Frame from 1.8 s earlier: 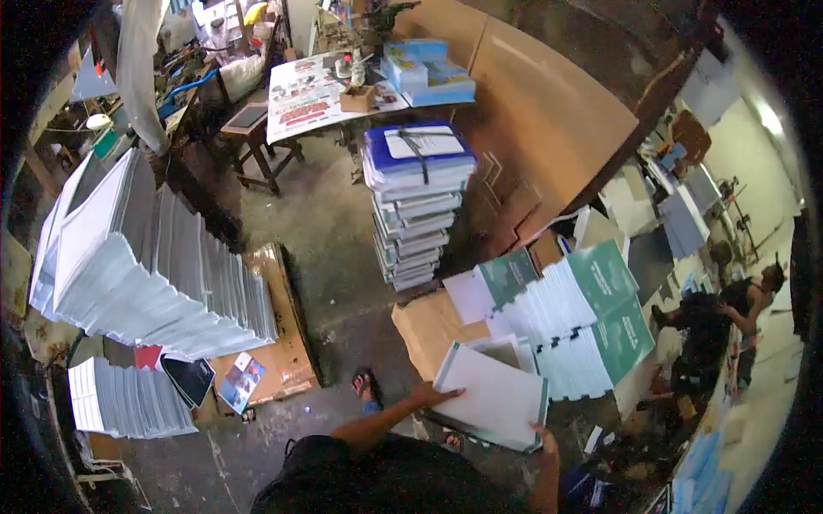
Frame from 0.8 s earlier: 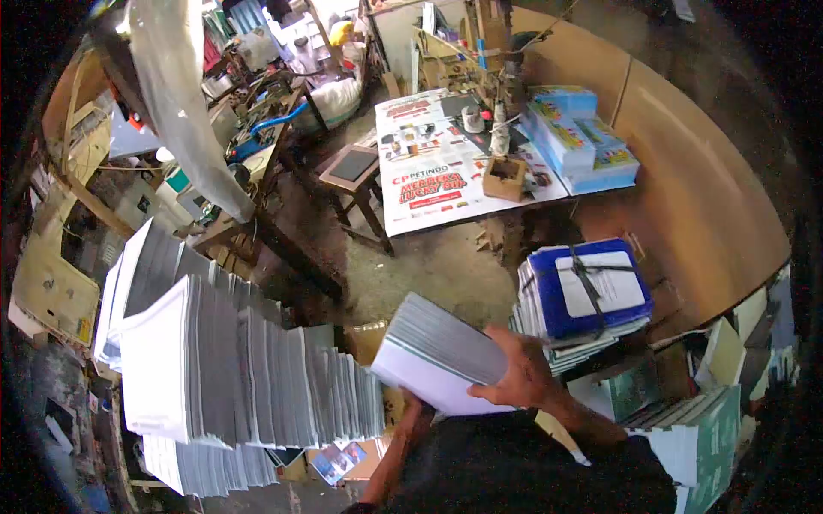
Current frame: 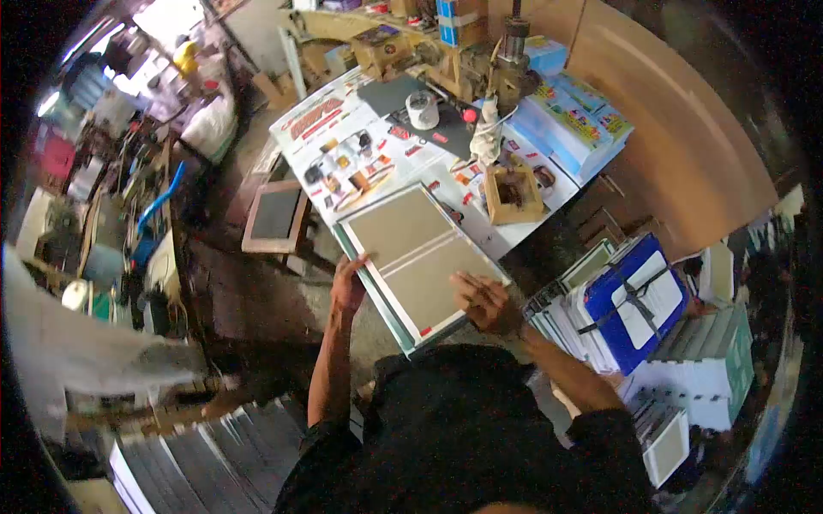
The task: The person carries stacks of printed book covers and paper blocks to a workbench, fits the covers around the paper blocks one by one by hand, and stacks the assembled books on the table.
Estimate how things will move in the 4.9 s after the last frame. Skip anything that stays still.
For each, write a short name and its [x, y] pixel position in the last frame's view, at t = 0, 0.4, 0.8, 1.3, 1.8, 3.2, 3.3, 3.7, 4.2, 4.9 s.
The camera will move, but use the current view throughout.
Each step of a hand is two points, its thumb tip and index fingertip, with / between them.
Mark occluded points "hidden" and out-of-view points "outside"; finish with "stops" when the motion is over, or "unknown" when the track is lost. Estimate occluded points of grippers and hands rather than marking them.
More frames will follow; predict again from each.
stack of green Audit & Asurans books: [414, 270] [412, 236] [393, 239] [393, 239] [393, 239] [416, 240] [416, 240] [416, 231] [404, 240] [409, 243]
gray book cover with red stripe: [418, 261] [434, 252] [431, 253] [445, 241] [503, 223] [326, 169] stops
small open wooden box: [513, 193] [513, 193] [513, 193] [513, 193] [513, 193] [580, 131] [595, 120] [579, 105] [580, 114] hidden
left hand: [361, 260]/[365, 249] [383, 220]/[390, 215] [371, 272]/[365, 246] [396, 281]/[359, 252] [389, 265]/[383, 239] [383, 297]/[387, 294] [384, 297]/[389, 297] [378, 279]/[381, 277] [364, 281]/[363, 284] [423, 308]/[429, 271]
right hand: [467, 304]/[462, 295] [418, 319]/[434, 259] [415, 320]/[433, 277] [445, 314]/[459, 275] [465, 269]/[470, 268] [558, 151]/[596, 141] [570, 132]/[605, 125] [560, 112]/[609, 118] [432, 263]/[451, 251] [438, 315]/[443, 311]

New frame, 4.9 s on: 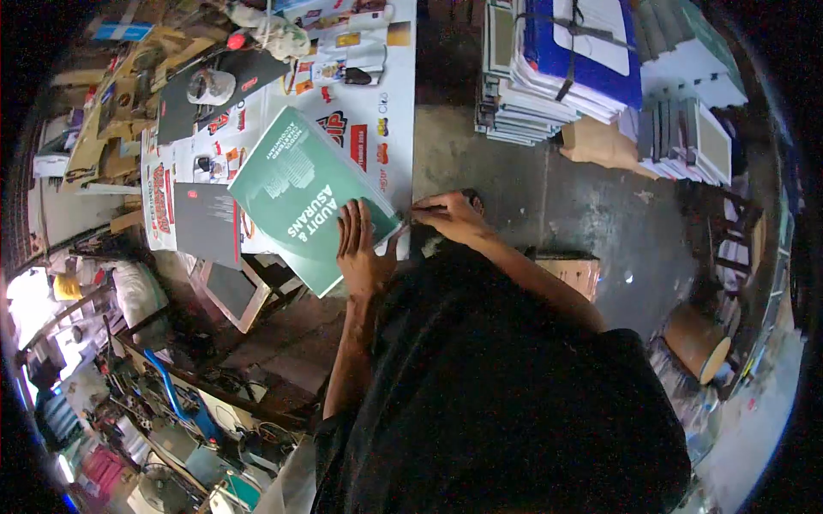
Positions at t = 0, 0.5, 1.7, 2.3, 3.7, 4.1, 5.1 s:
green Audit & Asurans book: hidden hidden [293, 201] [307, 162] [370, 73] stops
green Audit & Asurans book: hidden hidden hidden [309, 200] [309, 200] [292, 184] [376, 77]
left hand: [395, 232]/[359, 199] [392, 235]/[363, 199] [311, 280]/[303, 249] [358, 230]/[328, 201] [383, 239]/[363, 203] [347, 247]/[353, 230] [394, 231]/[365, 200]
right hand: [415, 219]/[414, 209] [406, 217]/[402, 211] [387, 246]/[367, 203] [374, 230]/[361, 187] [405, 214]/[407, 208] [392, 200]/[380, 215] [416, 85]/[427, 67]

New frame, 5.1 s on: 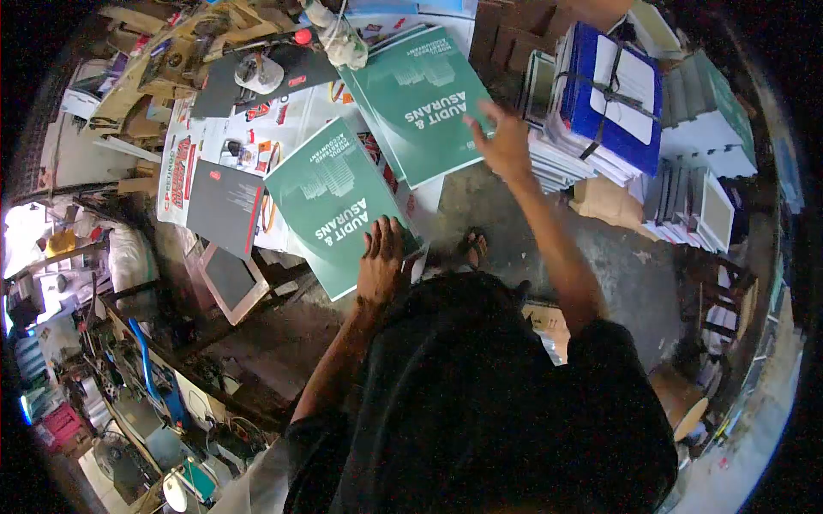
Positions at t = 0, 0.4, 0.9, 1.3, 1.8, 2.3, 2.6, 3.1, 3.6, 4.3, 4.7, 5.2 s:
stack of green Audit & Asurans books: [342, 207] [342, 207] [342, 207] [342, 207] [342, 207] [342, 207] [340, 205] [344, 200] [333, 204] [431, 114] [416, 112] [459, 175]
green Audit & Asurans book: [342, 206] [342, 206] [338, 204] [329, 203] [428, 116] [438, 109] [438, 109] [438, 109] [438, 109] hidden hidden hidden
left hand: [414, 255]/[394, 220] [412, 255]/[394, 222] [402, 254]/[395, 221] [375, 267]/[371, 233] [405, 263]/[381, 223] [410, 255]/[394, 220] [402, 254]/[400, 229] [370, 265]/[339, 230] [283, 245]/[296, 244] [391, 155]/[372, 140] [386, 146]/[381, 141] [411, 103]/[390, 77]
right hand: [463, 122]/[475, 108] [426, 243]/[426, 243] [430, 243]/[426, 233] [391, 205]/[384, 216] [475, 119]/[474, 111] [433, 229]/[433, 221] [421, 235]/[425, 223] [416, 228]/[418, 216] [349, 219]/[379, 206] [492, 140]/[556, 137] [454, 150]/[463, 137] [504, 224]/[490, 217]

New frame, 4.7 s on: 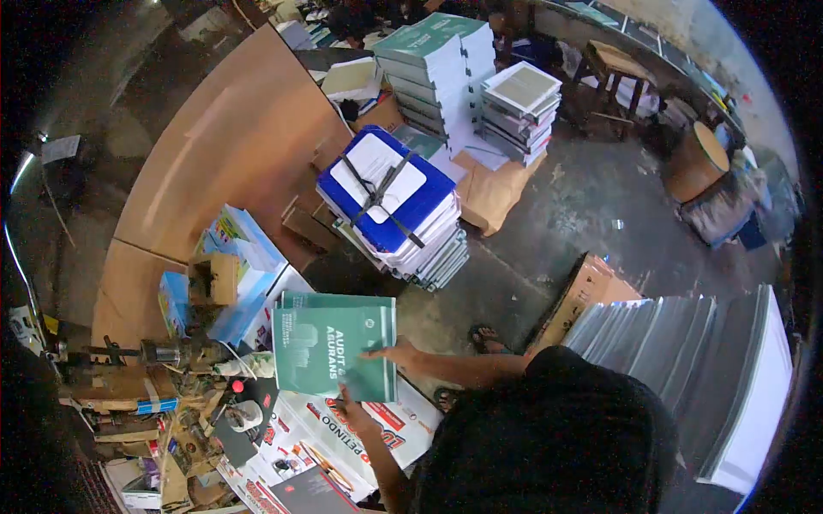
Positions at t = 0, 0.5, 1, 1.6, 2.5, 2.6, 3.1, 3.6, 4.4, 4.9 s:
stack of green Audit & Asurans books: [334, 350] [382, 360] [397, 380] [367, 445] [369, 439] [369, 440] [358, 439] [450, 340] [526, 97] [518, 97]
left hand: [342, 389]/[340, 385] [319, 361]/[296, 359] [353, 395]/[333, 383] [333, 501]/[334, 482] [372, 475]/[340, 482] [376, 478]/[343, 483] [359, 469]/[335, 478] [380, 396]/[364, 394] [483, 85]/[472, 95] [485, 87]/[474, 108]
right hand: [364, 354]/[362, 339] [431, 351]/[426, 354] [435, 373]/[429, 345] [398, 401]/[361, 375] [402, 412]/[375, 378] [402, 419]/[376, 375] [407, 421]/[376, 378] [512, 324]/[492, 273] [566, 115]/[574, 116] [551, 105]/[554, 108]

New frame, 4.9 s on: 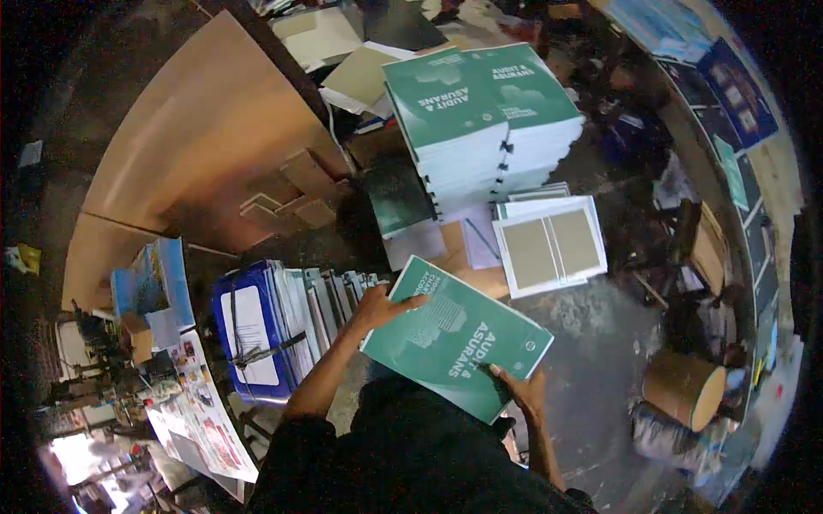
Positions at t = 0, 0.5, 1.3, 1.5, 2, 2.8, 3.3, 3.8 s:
stack of green Audit & Asurans books: [457, 338] [386, 229] [399, 172] [404, 167] [413, 174] [416, 154] [419, 153] [412, 163]
left hand: [422, 301]/[406, 299] [378, 204]/[368, 206] [400, 147]/[394, 147] [407, 145]/[400, 144] [378, 135]/[372, 135] [392, 134]/[385, 133] [395, 145]/[388, 144] [395, 161]/[387, 160]
right hand: [493, 369]/[514, 352] [404, 276]/[418, 267] [409, 217]/[413, 215] [410, 204]/[414, 206] [417, 210]/[422, 207] [426, 200]/[429, 199] [427, 200]/[429, 200] [428, 225]/[429, 220]

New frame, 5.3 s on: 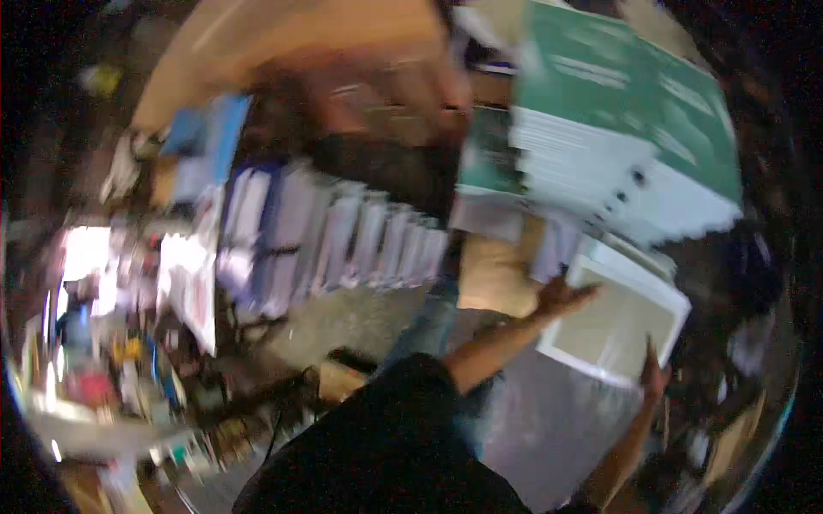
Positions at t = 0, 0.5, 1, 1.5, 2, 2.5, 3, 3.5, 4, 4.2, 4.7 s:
stack of books with white and tan top: [613, 317] [614, 313] [637, 320] [610, 309] [616, 319] [687, 456] hidden hidden hidden hidden hidden
white cover with tan boards: [612, 321] [610, 316] [631, 319] [607, 306] [616, 319] [680, 453] hidden hidden hidden hidden hidden
left hand: [596, 293]/[567, 276] [591, 290]/[567, 268] [654, 275]/[636, 246] [621, 247]/[624, 228] [651, 260]/[634, 254] [716, 401]/[698, 396] unknown
right hand: [667, 360]/[648, 340] [651, 343]/[654, 343] [619, 380]/[615, 378] [600, 376]/[599, 360] [611, 378]/[609, 364] [672, 493]/[669, 479] unknown

